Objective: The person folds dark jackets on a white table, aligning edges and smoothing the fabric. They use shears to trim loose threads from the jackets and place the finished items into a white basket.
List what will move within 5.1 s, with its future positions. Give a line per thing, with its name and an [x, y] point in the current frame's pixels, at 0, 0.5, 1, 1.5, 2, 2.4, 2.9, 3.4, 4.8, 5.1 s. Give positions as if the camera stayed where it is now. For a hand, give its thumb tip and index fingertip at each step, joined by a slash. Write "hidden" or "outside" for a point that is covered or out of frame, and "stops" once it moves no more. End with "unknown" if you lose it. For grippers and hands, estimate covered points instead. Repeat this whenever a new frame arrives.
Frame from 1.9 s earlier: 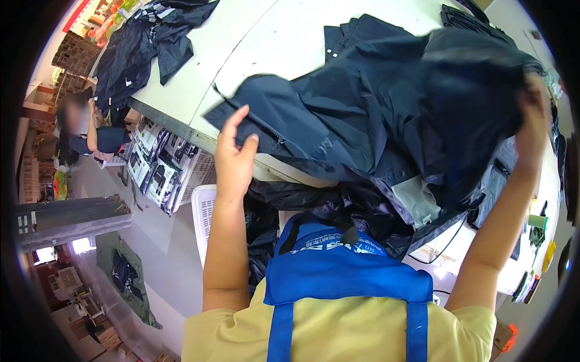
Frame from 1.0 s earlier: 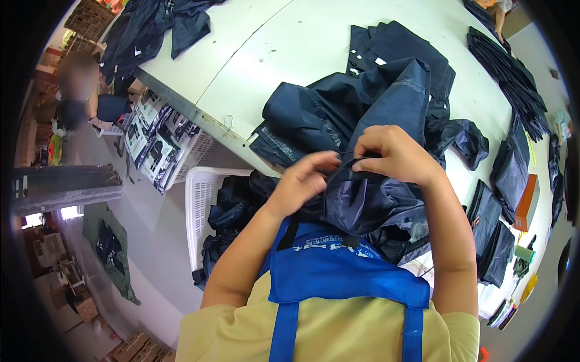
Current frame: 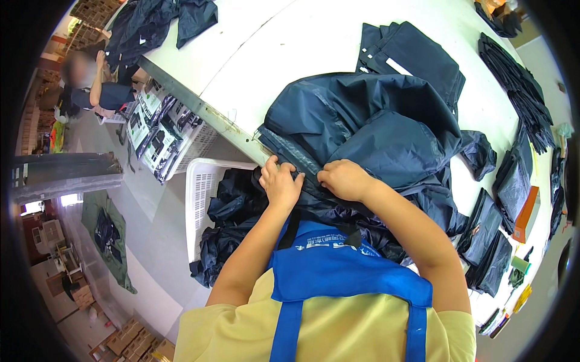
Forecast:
dark navy jacket: [367, 140] [365, 142] [374, 145] [406, 143] [414, 139] [413, 134] [436, 143] [382, 153] [391, 156] [384, 151]
left hand: [302, 177]/[293, 171] [295, 167]/[292, 165] [301, 143]/[302, 141] [354, 169]/[359, 166] [359, 174]/[365, 172] [361, 181]/[366, 179] [371, 181]/[375, 164] [280, 45]/[284, 37] [311, 58]/[316, 18] [246, 6]/outside
right hand: [326, 185]/[326, 182] [325, 183]/[326, 179] [336, 189]/[335, 186] [370, 179]/[383, 158] [374, 186]/[385, 165] [374, 187]/[385, 165] [381, 172]/[398, 157] [419, 231]/[446, 232] [340, 144]/[339, 153] [434, 242]/[432, 247]

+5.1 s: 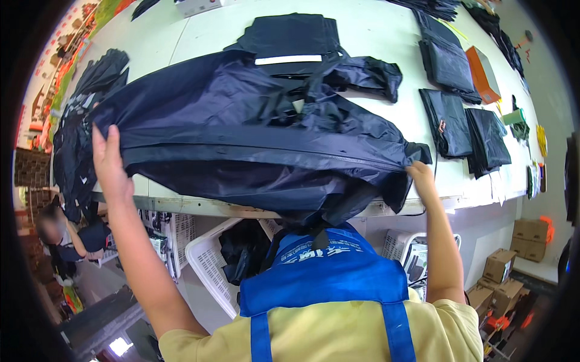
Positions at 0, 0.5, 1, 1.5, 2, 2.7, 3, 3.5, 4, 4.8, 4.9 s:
dark navy jacket: [272, 140] [293, 163] [293, 160] [299, 157] [297, 163] [308, 168] [308, 164] [306, 162] [301, 167] [310, 161] [314, 160]
left hand: [112, 125]/[106, 108] [194, 157]/[181, 159] [316, 182]/[315, 177] [315, 175]/[311, 172] [303, 181]/[301, 177] [212, 198]/[212, 191] [212, 208]/[216, 195] [216, 204]/[217, 199] [212, 215]/[211, 207] [239, 211]/[234, 205] [250, 207]/[245, 202]
right hand: [407, 169]/[409, 175] [367, 199]/[376, 182] [378, 183]/[380, 180] [378, 187]/[383, 186] [390, 176]/[395, 173] [288, 188]/[287, 184] [287, 188]/[288, 184] [289, 188]/[292, 182] [275, 195]/[272, 184] [274, 211]/[269, 204] [282, 209]/[281, 202]

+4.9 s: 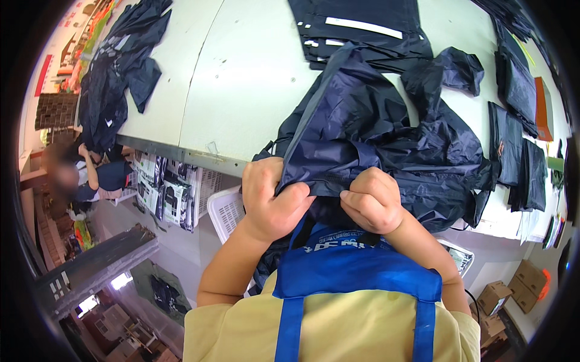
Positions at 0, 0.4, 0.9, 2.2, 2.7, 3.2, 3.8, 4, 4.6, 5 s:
dark navy jacket: [376, 145] [398, 148] [390, 151] [388, 148] [378, 154] [399, 125] [391, 70] [381, 63] [353, 49] [349, 87]
small thread shears on a black cord: [500, 148] [499, 147] [508, 132] [475, 130] hidden hidden hidden hidden hidden [465, 189]
left hand: [307, 191]/[306, 188] [345, 178]/[343, 178] [379, 179]/[375, 183] [373, 170]/[360, 169] [270, 146]/[247, 105] [167, 70]/[185, 70] unknown
right hand: [342, 201]/[346, 195] [498, 149]/[506, 152] [501, 137]/[497, 126] [473, 134]/[474, 128] [490, 130]/[493, 125] [540, 139]/[536, 129] unknown

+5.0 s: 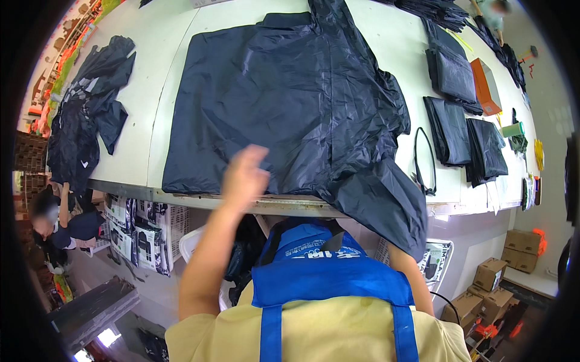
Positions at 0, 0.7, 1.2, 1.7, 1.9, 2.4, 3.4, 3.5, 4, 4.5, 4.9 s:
dark navy jacket: [290, 113] [289, 117] [283, 120] [273, 116] [268, 116] [263, 117] [262, 117] [264, 123] [264, 123] [264, 123] [274, 123]
left hand: [259, 179]/[258, 158] [328, 215]/[324, 200] [325, 224]/[324, 211] [188, 152]/[186, 162] [177, 174]/[185, 177] [192, 187]/[193, 175] [191, 182]/[179, 169] [179, 192]/[172, 176] [199, 180]/[180, 167] [225, 185]/[224, 166] [204, 202]/[192, 186]
right hand: [394, 209]/[403, 199] [397, 137]/[395, 119] [394, 125]/[395, 117] [310, 178]/[314, 151] [316, 170]/[322, 145] [326, 161]/[334, 139] [327, 161]/[333, 139] [327, 161]/[334, 139] [334, 162]/[339, 141] [331, 164]/[338, 142] [364, 197]/[354, 183]

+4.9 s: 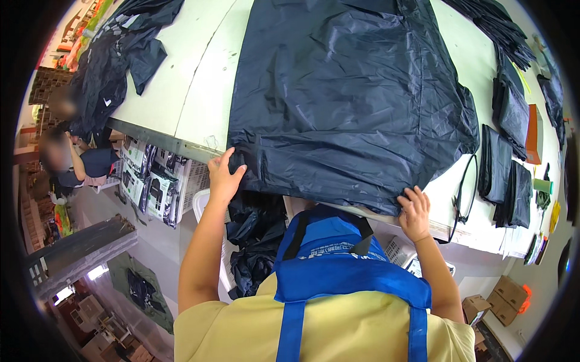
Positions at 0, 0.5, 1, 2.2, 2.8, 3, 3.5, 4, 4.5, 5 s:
dark navy jacket: [344, 104] [346, 121] [372, 115] [396, 132] [395, 134] [396, 129] [415, 96] [379, 120] [354, 129] [350, 119]
left hand: [241, 167]/[231, 147] [206, 155]/[225, 158] [297, 133]/[293, 104] [376, 140]/[372, 138] [388, 153]/[385, 148] [412, 118]/[419, 101] [419, 121]/[427, 98] [407, 130]/[408, 114] [284, 77]/[276, 77] [244, 73]/[251, 68]
right hand: [408, 207]/[404, 191] [437, 170]/[441, 154] [451, 189]/[471, 184] [467, 157]/[473, 149] [458, 163]/[465, 166] [461, 106]/[465, 106] [472, 54]/[467, 49] [414, 136]/[421, 111] [411, 97]/[417, 80] [403, 97]/[412, 80]

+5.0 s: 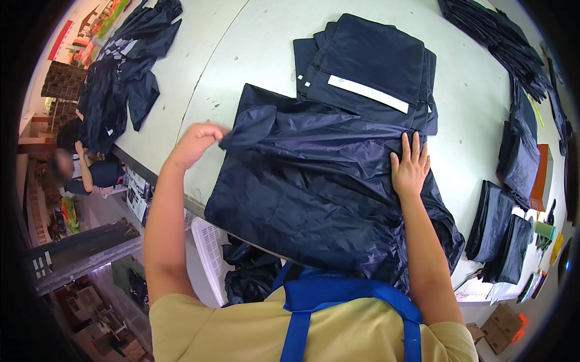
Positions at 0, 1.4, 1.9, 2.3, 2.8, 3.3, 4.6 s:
dark navy jacket: [326, 186] [327, 185] [331, 187] [329, 211] [346, 216] [346, 216] [380, 226]
left hand: [219, 138]/[225, 134] [256, 101]/[249, 99] [245, 95]/[251, 96] [215, 196]/[216, 197] [269, 204]/[272, 179] [276, 206]/[276, 181] [349, 238]/[349, 227]
right hand: [395, 154]/[407, 135] [396, 157]/[406, 138] [416, 155]/[423, 143] [375, 273]/[371, 263] [425, 255]/[437, 234] [443, 242]/[459, 219] [353, 202]/[376, 184]

